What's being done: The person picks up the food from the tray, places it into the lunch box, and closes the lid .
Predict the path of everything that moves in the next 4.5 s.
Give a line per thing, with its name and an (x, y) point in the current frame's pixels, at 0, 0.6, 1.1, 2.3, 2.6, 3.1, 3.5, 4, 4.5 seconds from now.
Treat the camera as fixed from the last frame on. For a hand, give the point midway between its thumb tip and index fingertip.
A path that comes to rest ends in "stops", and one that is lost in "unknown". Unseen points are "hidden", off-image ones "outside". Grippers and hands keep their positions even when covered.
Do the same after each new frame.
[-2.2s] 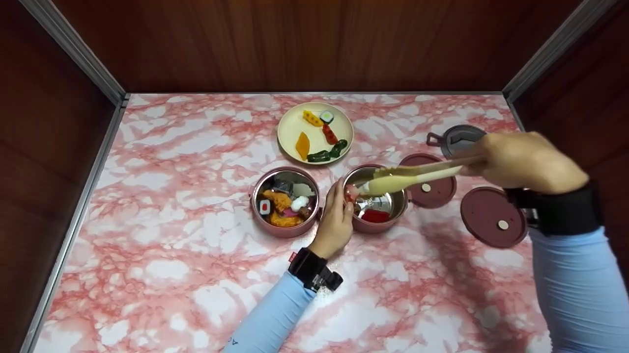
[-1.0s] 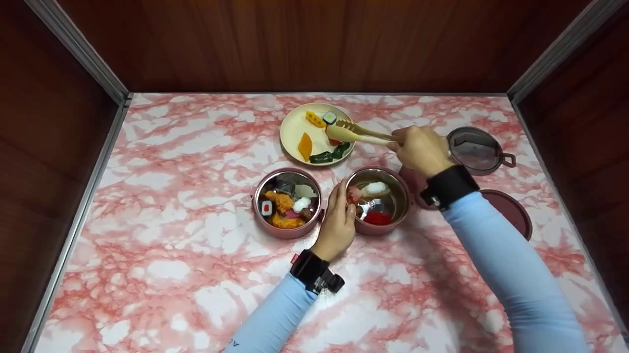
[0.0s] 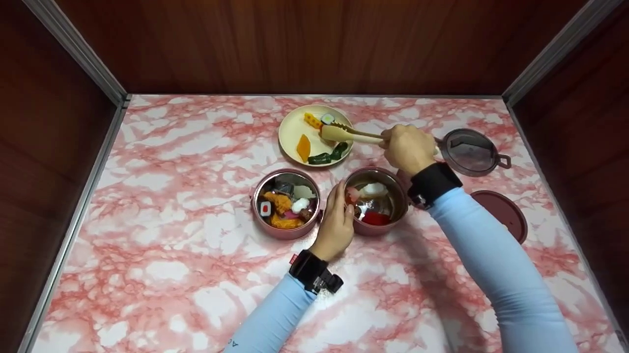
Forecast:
cream serving tongs: (360, 135) (383, 125) (415, 163) (414, 196) (409, 182) (406, 169) (407, 167) (401, 155) (374, 118)
red toy sausage piece: (323, 132) (339, 113) (364, 150) (369, 205) stops
right hand: (387, 141) (419, 130) (460, 169) (453, 196) (447, 190) (442, 180) (441, 178) (435, 166) (402, 123)

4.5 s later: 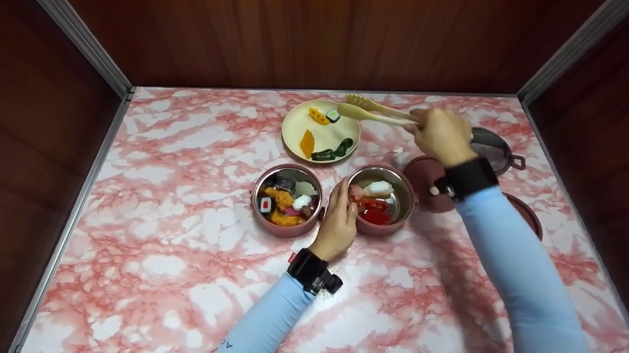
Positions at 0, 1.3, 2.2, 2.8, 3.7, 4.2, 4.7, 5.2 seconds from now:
cream serving tongs: (380, 113) (362, 115) (367, 116) (386, 142) (430, 200) (424, 203) (433, 206) (438, 205)
right hand: (410, 119) (389, 123) (397, 122) (422, 156) (479, 211) (465, 210) (473, 219) (476, 223)

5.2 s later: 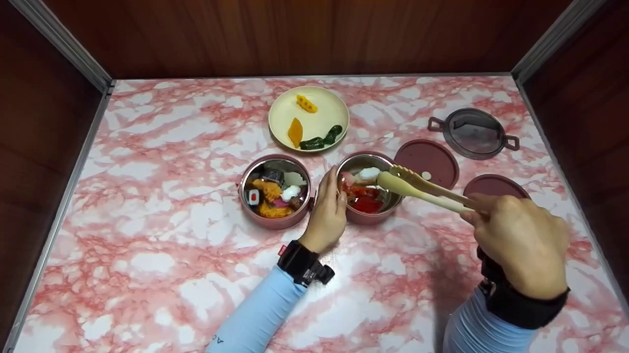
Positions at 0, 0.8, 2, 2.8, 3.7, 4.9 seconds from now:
cream serving tongs: (428, 191) (420, 180) (352, 106) (359, 105) (395, 98) (421, 174)
green toy pepper: (333, 133) (333, 133) (333, 133) (320, 124) (337, 109) (369, 207)
right hand: (467, 208) (461, 196) (377, 87) (388, 96) (434, 89) (453, 163)

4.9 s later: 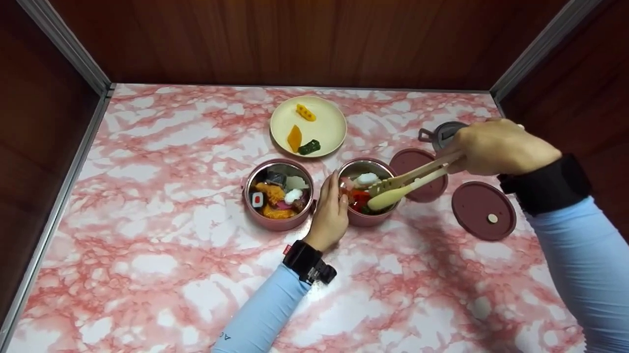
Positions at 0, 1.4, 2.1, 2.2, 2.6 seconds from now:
cream serving tongs: (418, 177) (350, 128) (341, 124) (342, 123) (365, 108)
green toy pepper: (309, 147) (309, 147) (308, 144) (309, 143) (321, 127)
right hand: (447, 167) (374, 119) (367, 115) (369, 114) (396, 96)

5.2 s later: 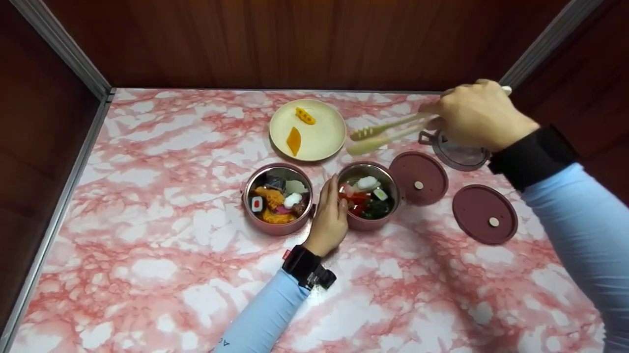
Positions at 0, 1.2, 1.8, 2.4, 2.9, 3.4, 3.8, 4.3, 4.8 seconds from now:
cream serving tongs: (395, 130) (335, 113) (340, 111) (390, 136) (407, 190) (410, 199) (416, 198) (418, 182) (386, 152)
yellow dotted toy food piece: (306, 116) (303, 114) (308, 110) (340, 118) (362, 174) (366, 189) stops
right hand: (429, 120) (361, 118) (369, 112) (429, 146) (451, 198) (455, 207) (458, 205) (459, 198) (425, 160)

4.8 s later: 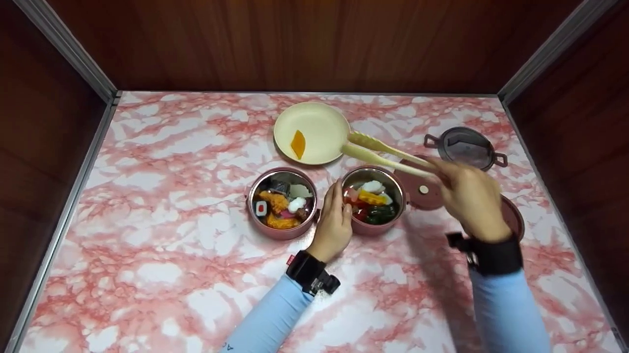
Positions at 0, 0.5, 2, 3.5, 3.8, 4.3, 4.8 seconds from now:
cream serving tongs: (391, 157) (347, 137) (347, 136) (424, 164) (415, 151) (415, 162) (416, 164)
orange toy food slice: (298, 144) (298, 144) (299, 141) (364, 187) (360, 182) stops
right hand: (431, 165) (374, 144) (376, 133) (463, 153) (456, 145) (448, 147) (455, 150)

